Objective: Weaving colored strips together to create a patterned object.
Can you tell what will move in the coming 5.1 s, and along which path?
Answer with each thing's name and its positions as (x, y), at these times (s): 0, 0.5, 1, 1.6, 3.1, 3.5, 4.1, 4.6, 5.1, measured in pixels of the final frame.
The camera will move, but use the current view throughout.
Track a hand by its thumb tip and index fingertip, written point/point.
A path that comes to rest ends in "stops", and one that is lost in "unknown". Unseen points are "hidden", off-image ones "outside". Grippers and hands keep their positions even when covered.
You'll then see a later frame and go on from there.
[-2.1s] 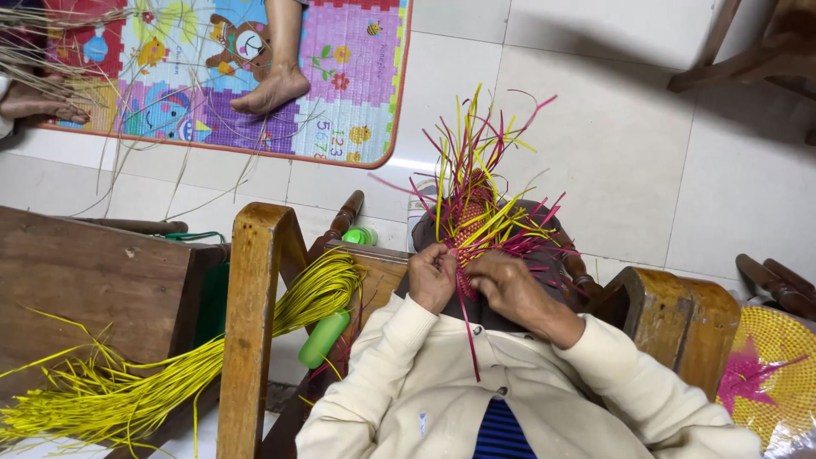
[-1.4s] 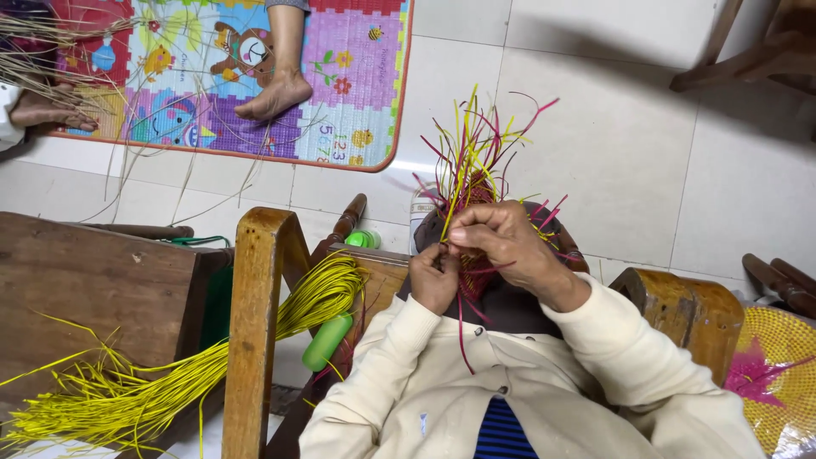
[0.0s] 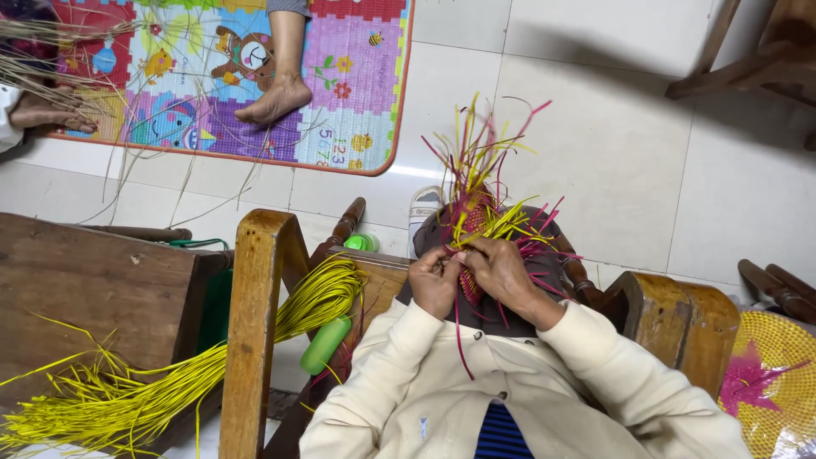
left hand: (459, 255)/(459, 250) (451, 252)/(448, 226) (453, 250)/(447, 253) (443, 253)/(447, 253) (453, 258)/(457, 257) (450, 258)/(458, 255) (454, 261)/(454, 249) (456, 259)/(461, 253) (458, 256)/(461, 255)
right hand: (466, 250)/(454, 242) (461, 247)/(452, 245) (393, 335)/(387, 340) (451, 254)/(445, 249) (458, 251)/(460, 253) (458, 257)/(456, 261) (471, 270)/(461, 248) (469, 261)/(465, 264) (467, 248)/(463, 247)

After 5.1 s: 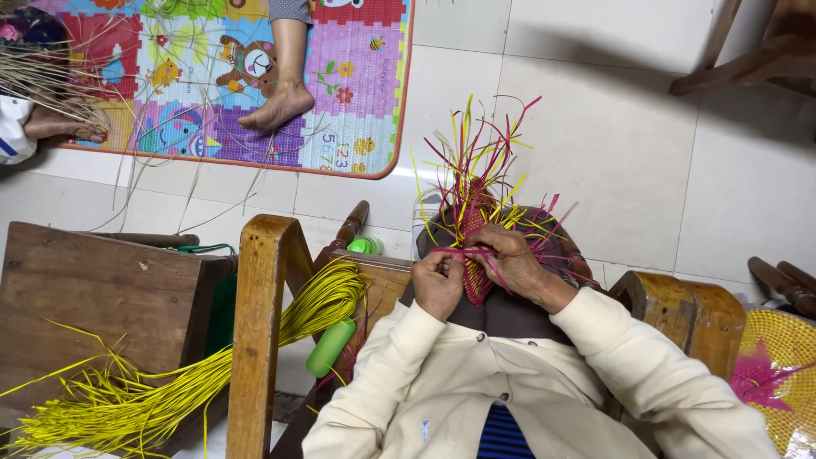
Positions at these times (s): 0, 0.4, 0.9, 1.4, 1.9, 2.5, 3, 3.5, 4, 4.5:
right hand: (467, 250)/(463, 249) (464, 258)/(467, 247) (460, 248)/(458, 248) (470, 249)/(462, 248) (461, 250)/(464, 248) (464, 238)/(461, 243) (471, 242)/(466, 244) (460, 247)/(459, 241) (470, 266)/(478, 264) (515, 371)/(475, 355)

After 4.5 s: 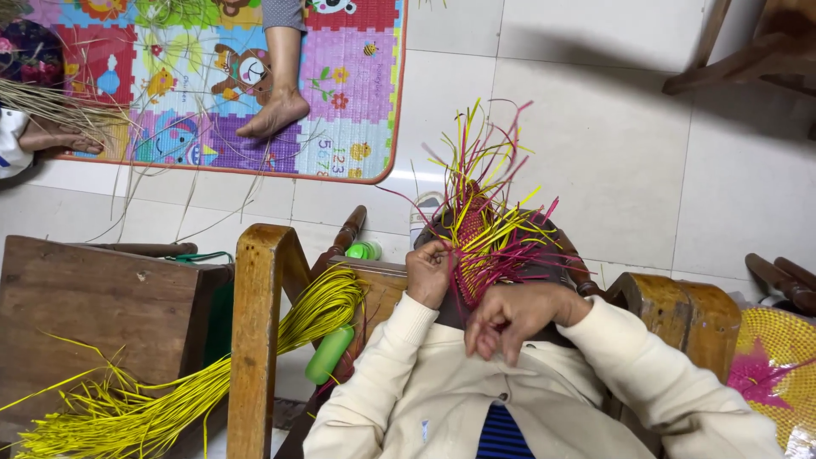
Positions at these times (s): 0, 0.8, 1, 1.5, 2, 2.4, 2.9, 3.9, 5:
left hand: (457, 252)/(455, 248) (454, 251)/(442, 212) (437, 243)/(441, 235) (443, 254)/(437, 249) (444, 249)/(447, 257) (448, 248)/(449, 248) (437, 242)/(442, 251) (453, 256)/(459, 253) (449, 256)/(456, 254)
right hand: (510, 372)/(471, 357) (460, 253)/(457, 253) (413, 290)/(415, 295) (467, 255)/(461, 247) (454, 270)/(448, 246) (456, 233)/(454, 237) (439, 252)/(444, 250) (459, 245)/(464, 246) (471, 232)/(469, 235)

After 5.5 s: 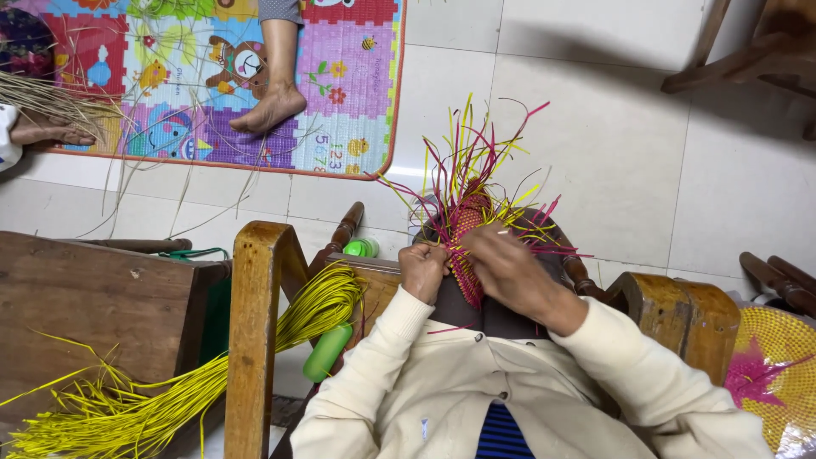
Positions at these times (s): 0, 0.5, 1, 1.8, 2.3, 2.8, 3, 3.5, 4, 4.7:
right hand: (476, 257)/(457, 245) (454, 253)/(448, 254) (442, 227)/(438, 220) (471, 271)/(467, 271) (451, 220)/(450, 229) (464, 238)/(458, 237) (458, 254)/(458, 255) (463, 247)/(448, 245) (399, 318)/(391, 322) (450, 237)/(448, 237)

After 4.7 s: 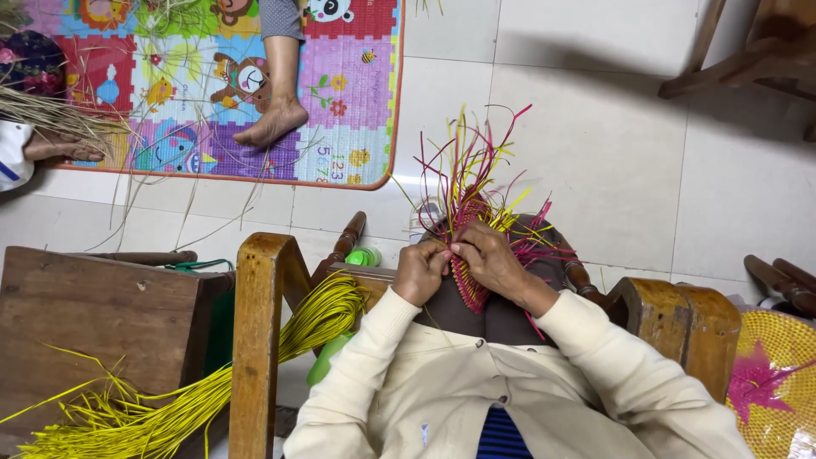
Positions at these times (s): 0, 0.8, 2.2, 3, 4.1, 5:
right hand: (451, 244)/(449, 244) (459, 239)/(468, 246) (452, 254)/(446, 241) (452, 242)/(450, 237) (451, 236)/(447, 238) (454, 253)/(451, 247)

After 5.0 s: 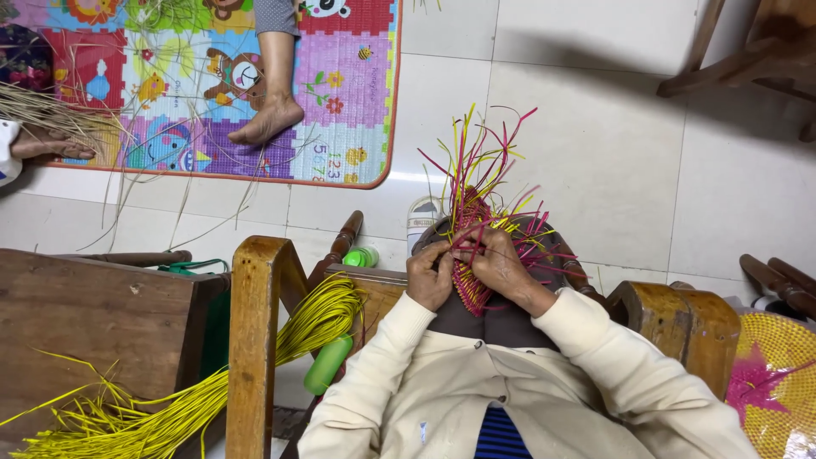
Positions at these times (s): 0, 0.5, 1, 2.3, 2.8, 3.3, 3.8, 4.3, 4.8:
pink and yellow woven piece: (473, 252) (473, 247) (457, 261) (453, 275) (461, 267) (461, 265) (453, 272) (455, 264) (457, 266)
left hand: (447, 252)/(451, 247) (452, 247)/(449, 256) (433, 294)/(436, 297) (430, 290)/(431, 291) (433, 292)/(425, 285) (427, 289)/(420, 270) (423, 301)/(414, 299) (425, 297)/(428, 293) (422, 296)/(427, 300)
right hand: (452, 253)/(449, 247) (454, 291)/(452, 296) (452, 316)/(448, 299) (403, 241)/(398, 214) (428, 301)/(424, 297) (429, 297)/(425, 293) (401, 363)/(393, 367) (437, 313)/(424, 298) (417, 311)/(423, 315)

